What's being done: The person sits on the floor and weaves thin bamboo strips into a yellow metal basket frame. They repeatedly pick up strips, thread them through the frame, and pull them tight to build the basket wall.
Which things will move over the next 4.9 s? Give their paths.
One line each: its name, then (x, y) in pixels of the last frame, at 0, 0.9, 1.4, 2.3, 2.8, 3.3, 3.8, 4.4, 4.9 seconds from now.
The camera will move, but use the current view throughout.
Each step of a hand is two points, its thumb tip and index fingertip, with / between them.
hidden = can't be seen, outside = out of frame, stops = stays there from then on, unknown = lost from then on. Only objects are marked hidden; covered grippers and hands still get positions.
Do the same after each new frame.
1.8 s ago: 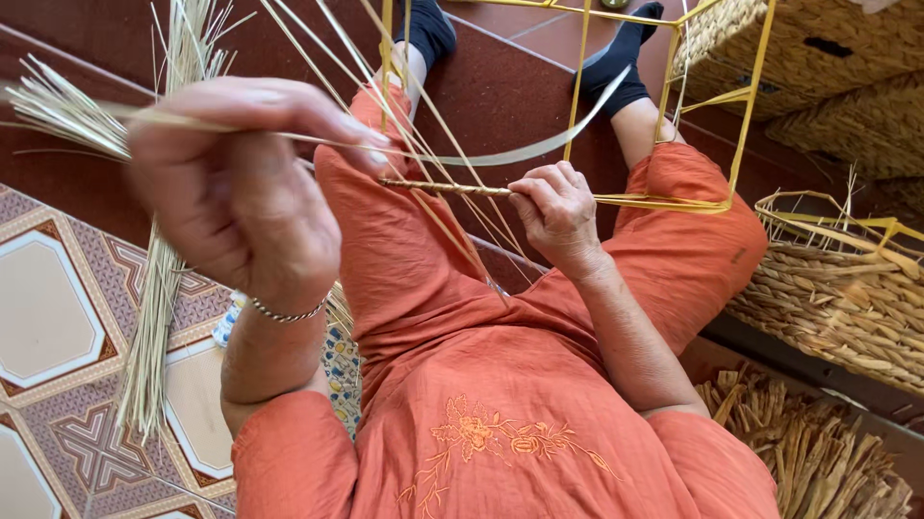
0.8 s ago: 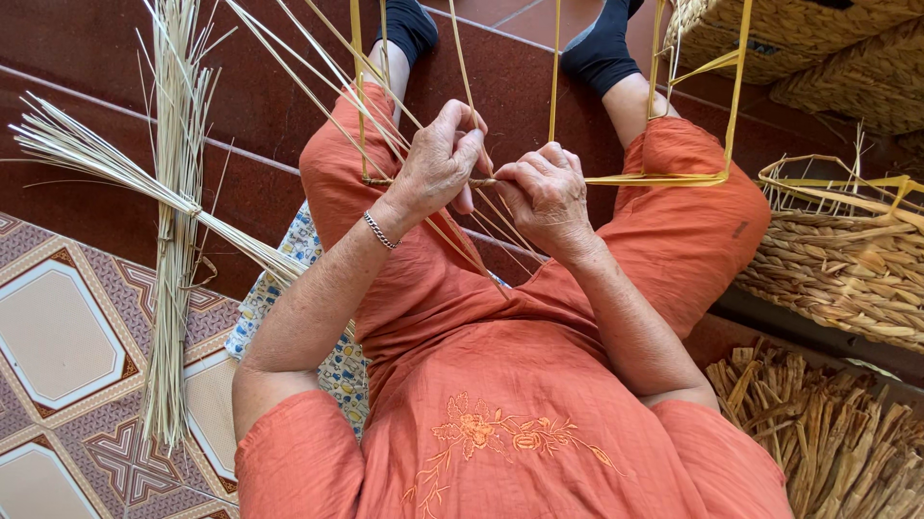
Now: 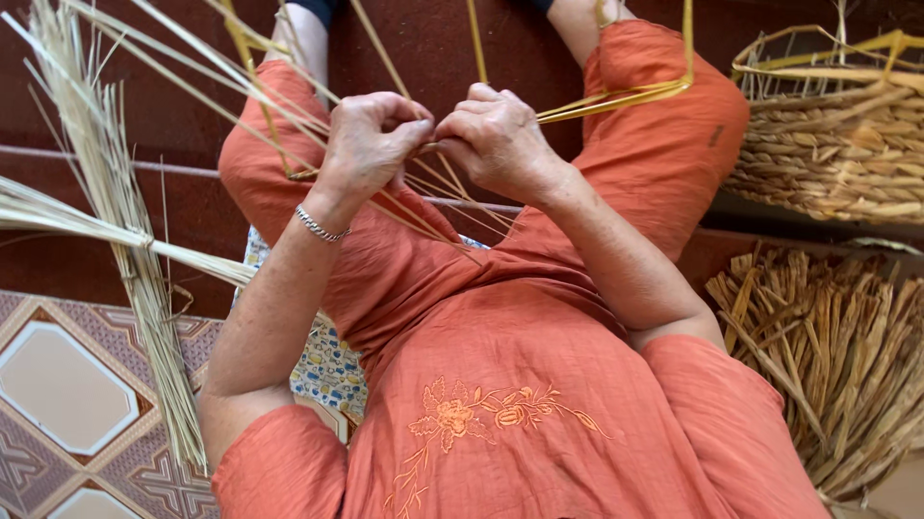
yellow metal basket frame: (479, 58) (427, 66) (413, 66) (447, 38) (467, 41) (483, 59) (481, 44) (481, 39) (480, 36)
thin bamboo strip: (387, 65) (342, 123) (332, 134) (321, 93) (348, 77) (371, 63) (377, 52) (375, 51) (367, 47)
brown dried fiber strand: hidden hidden hidden (634, 219) (641, 195) (572, 248) (472, 215) (443, 185) (440, 180)
left hand: (425, 122)/(427, 122) (382, 179)/(383, 165) (366, 173)/(365, 163) (412, 176)/(413, 168) (427, 163)/(429, 156) (437, 145)/(438, 143) (439, 140)/(441, 135) stops
right hand: (435, 149)/(444, 141) (589, 235)/(599, 226) (795, 347)/(802, 351) (594, 272)/(603, 267) (649, 163)/(665, 170) (567, 218)/(568, 192) (479, 212)/(474, 222) (445, 173)/(435, 167) (447, 200)/(435, 180)

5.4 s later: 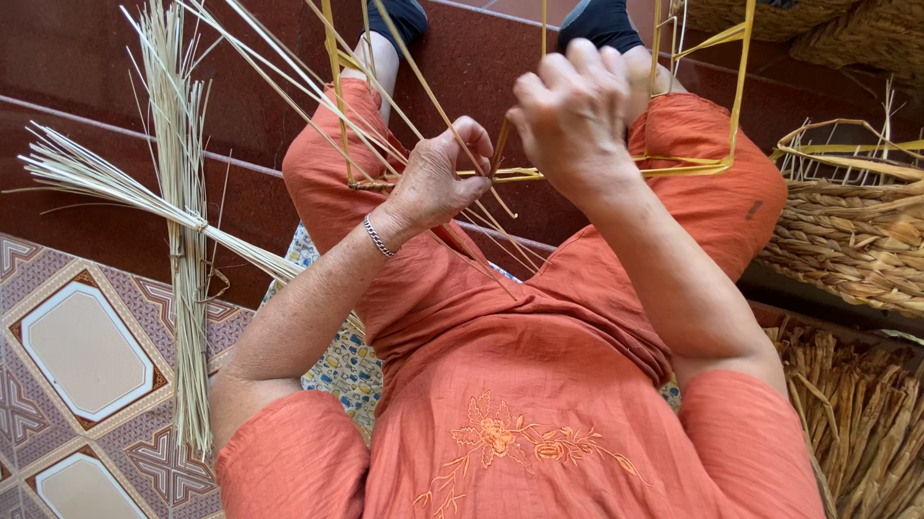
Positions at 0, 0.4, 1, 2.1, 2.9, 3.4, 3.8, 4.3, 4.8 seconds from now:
thin bamboo strip: (422, 79) (456, 79) (468, 80) (509, 78) (491, 85) (515, 77) (561, 69) (499, 62) (715, 58)
brown dried fiber strand: (505, 133) (518, 78) (512, 183) (537, 111) (521, 200) (530, 127) (503, 108) (523, 194) (523, 147)
left hand: (486, 181)/(484, 161) (487, 181)/(494, 170) (488, 187)/(492, 172) (488, 180)/(497, 175) (493, 181)/(493, 163) (497, 186)/(510, 166) (500, 186)/(509, 180) (495, 178)/(505, 143) (504, 181)/(513, 169)
right hand: (511, 112)/(525, 97) (518, 161)/(523, 160) (488, 203)/(491, 196) (513, 190)/(513, 176) (528, 235)/(534, 232) (539, 100)/(543, 93) (526, 178)/(528, 168) (535, 207)/(543, 204) (516, 110)/(522, 94)

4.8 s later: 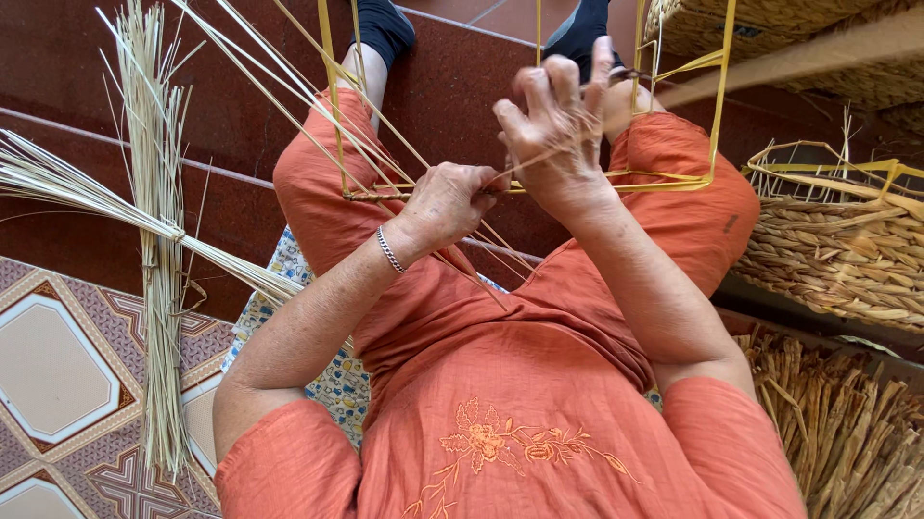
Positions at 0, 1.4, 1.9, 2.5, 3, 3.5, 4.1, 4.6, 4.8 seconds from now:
yellow metal basket frame: (537, 94) (546, 60) (546, 56) (546, 56) (541, 85) (527, 112) (527, 104) (526, 110) (524, 123)
thin bamboo strip: (693, 89) (458, 108) stops
brown dried fiber strand: (513, 166) (528, 181) (528, 180) (525, 175) (522, 194) (505, 212) (512, 213) (523, 152) (524, 142)
thin bamboo strip: hidden hidden (265, 254) (307, 251) (469, 202) (475, 112) (494, 106) (490, 113) (489, 129)
left hand: (493, 197)/(502, 185) (230, 241)/(237, 259) (297, 244)/(293, 267) (340, 268)/(342, 259) (604, 274)/(623, 256) (502, 169)/(506, 162) (495, 139)/(498, 132) (496, 173)/(493, 161) (500, 182)/(505, 157)
right hand: (507, 130)/(514, 116) (523, 200)/(528, 201) (523, 198)/(531, 199) (521, 198)/(529, 199) (523, 220)/(526, 221) (509, 234)/(508, 231) (520, 236)/(524, 227) (517, 141)/(522, 139) (515, 139)/(517, 127)

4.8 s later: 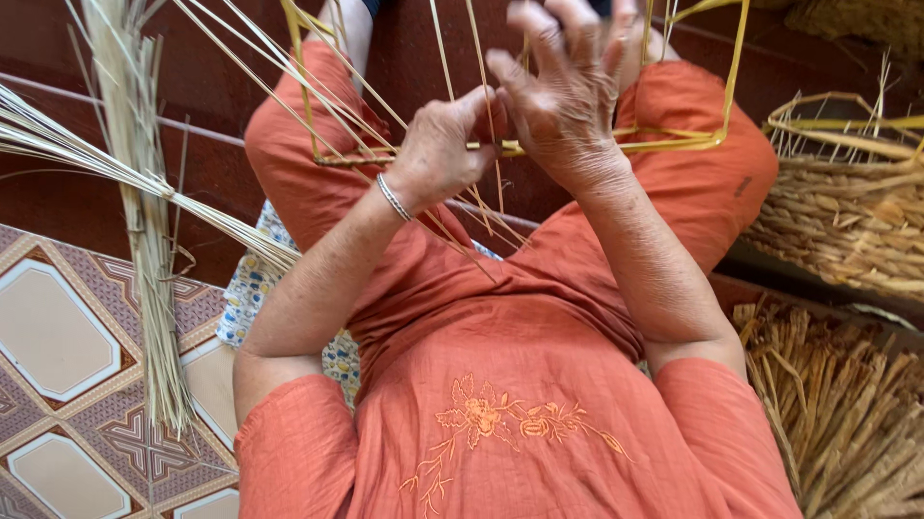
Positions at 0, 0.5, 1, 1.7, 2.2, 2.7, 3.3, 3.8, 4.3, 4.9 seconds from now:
yellow metal basket frame: (523, 72) (525, 91) (521, 69) (522, 47) (523, 56) (524, 58) (527, 46) (524, 41) (523, 49) (522, 38)
brown dried fiber strand: (522, 94) (525, 68) (547, 87) (542, 100) (521, 131) (502, 157) (528, 142) (496, 87) (517, 165) (512, 163)
thin bamboo strip: (484, 79) (483, 98) (538, 56) (465, 54) (480, 57) (481, 55) (506, 45) (652, 55) (505, 40) (275, 80)
left hand: (496, 140)/(501, 112) (493, 145)/(503, 138) (494, 151)/(488, 150) (497, 147)/(499, 141) (497, 146)/(494, 144) (497, 138)/(496, 127) (502, 151)/(509, 117) (500, 156)/(504, 141) stops
right hand: (511, 90)/(513, 76) (501, 183)/(505, 168) (496, 190)/(509, 176) (536, 113)/(543, 84) (534, 138)/(529, 128) (489, 177)/(497, 177) (547, 134)/(551, 127) (517, 101)/(526, 88) (525, 181)/(527, 175) (515, 90)/(513, 85)

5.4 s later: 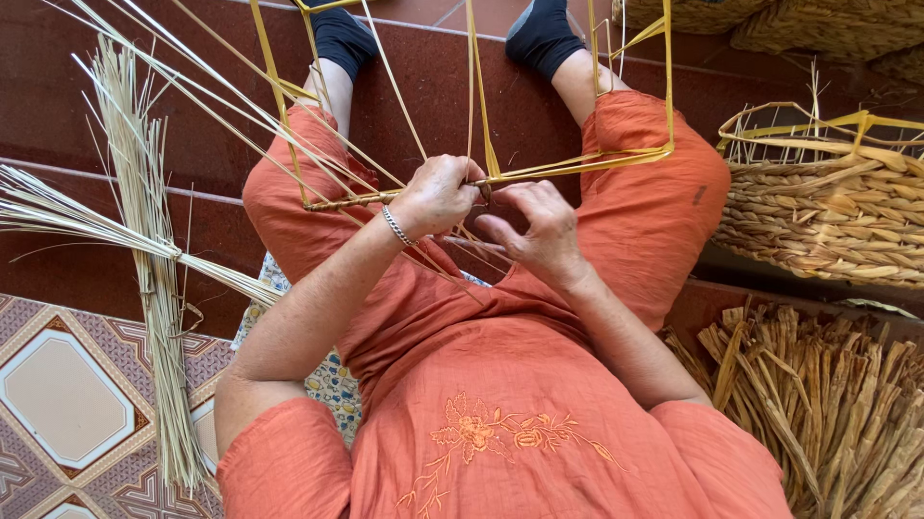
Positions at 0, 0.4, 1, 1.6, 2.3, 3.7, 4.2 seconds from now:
brown dried fiber strand: (487, 192) (499, 189) (511, 197) (512, 177) (509, 183) (527, 176) (519, 187)
thin bamboo strip: (471, 89) (418, 97) (408, 100) stops
left hand: (470, 190)/(480, 186) (466, 187)/(451, 158) (477, 194)/(491, 174) (492, 195)/(504, 158) (495, 190)/(495, 176) (502, 187)/(507, 175) (376, 184)/(371, 166)
right hand: (489, 215)/(500, 197) (512, 201)/(518, 192) (516, 206)/(523, 193) (512, 157)/(530, 153) (507, 195)/(512, 180) (542, 175)/(552, 172) (518, 195)/(522, 187)

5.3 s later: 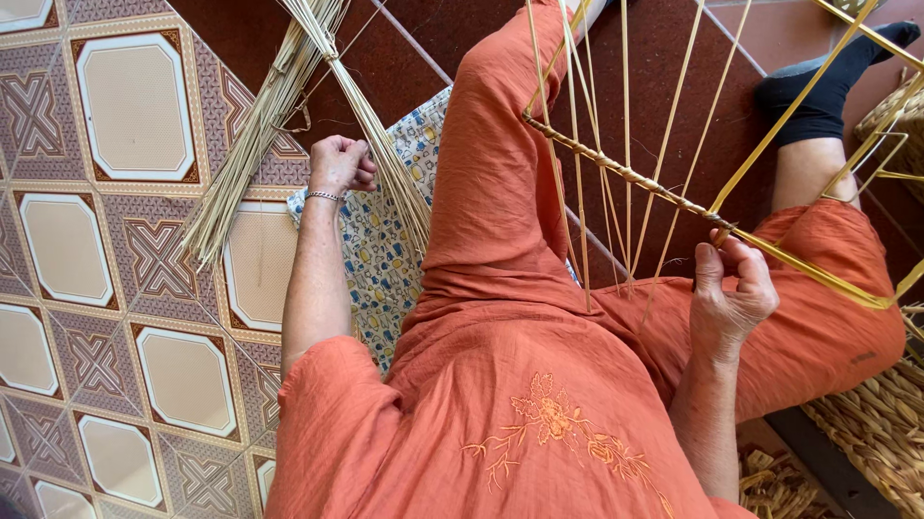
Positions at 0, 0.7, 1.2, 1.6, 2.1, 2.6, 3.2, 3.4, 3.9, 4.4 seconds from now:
yellow metal basket frame: (772, 130) (770, 129) (763, 122) (733, 149) (725, 167) (713, 168) (708, 157) (702, 152) (704, 153) (716, 160)
brown dried fiber strand: (720, 235) (717, 236) (706, 244) (687, 254) (683, 277) (709, 261) (725, 237) (699, 238) (639, 273) (674, 269)
thin bamboo strip: hidden (388, 172) (518, 223) (486, 204) (744, 181) (709, 166) (715, 168) (720, 173) (726, 180) (713, 166)
tied bundle of white bamboo strips: (329, 55) (333, 59) (431, 36) (429, 27) stops
left hand: (370, 132)/(372, 143) (391, 163)/(398, 165) (563, 266)/(566, 270) (668, 297)/(676, 290) (711, 224)/(717, 216) (677, 244)/(681, 233) (667, 250)/(682, 248) (664, 249)/(677, 247) (662, 251)/(660, 251) (658, 247)/(689, 238)
right hand: (703, 243)/(716, 239) (701, 244)/(714, 237) (694, 253)/(707, 245) (677, 266)/(691, 259) (683, 288)/(697, 286) (720, 256)/(730, 258) (708, 278)/(718, 275) (648, 274)/(660, 259) (656, 279)/(670, 280) (686, 289)/(702, 281)

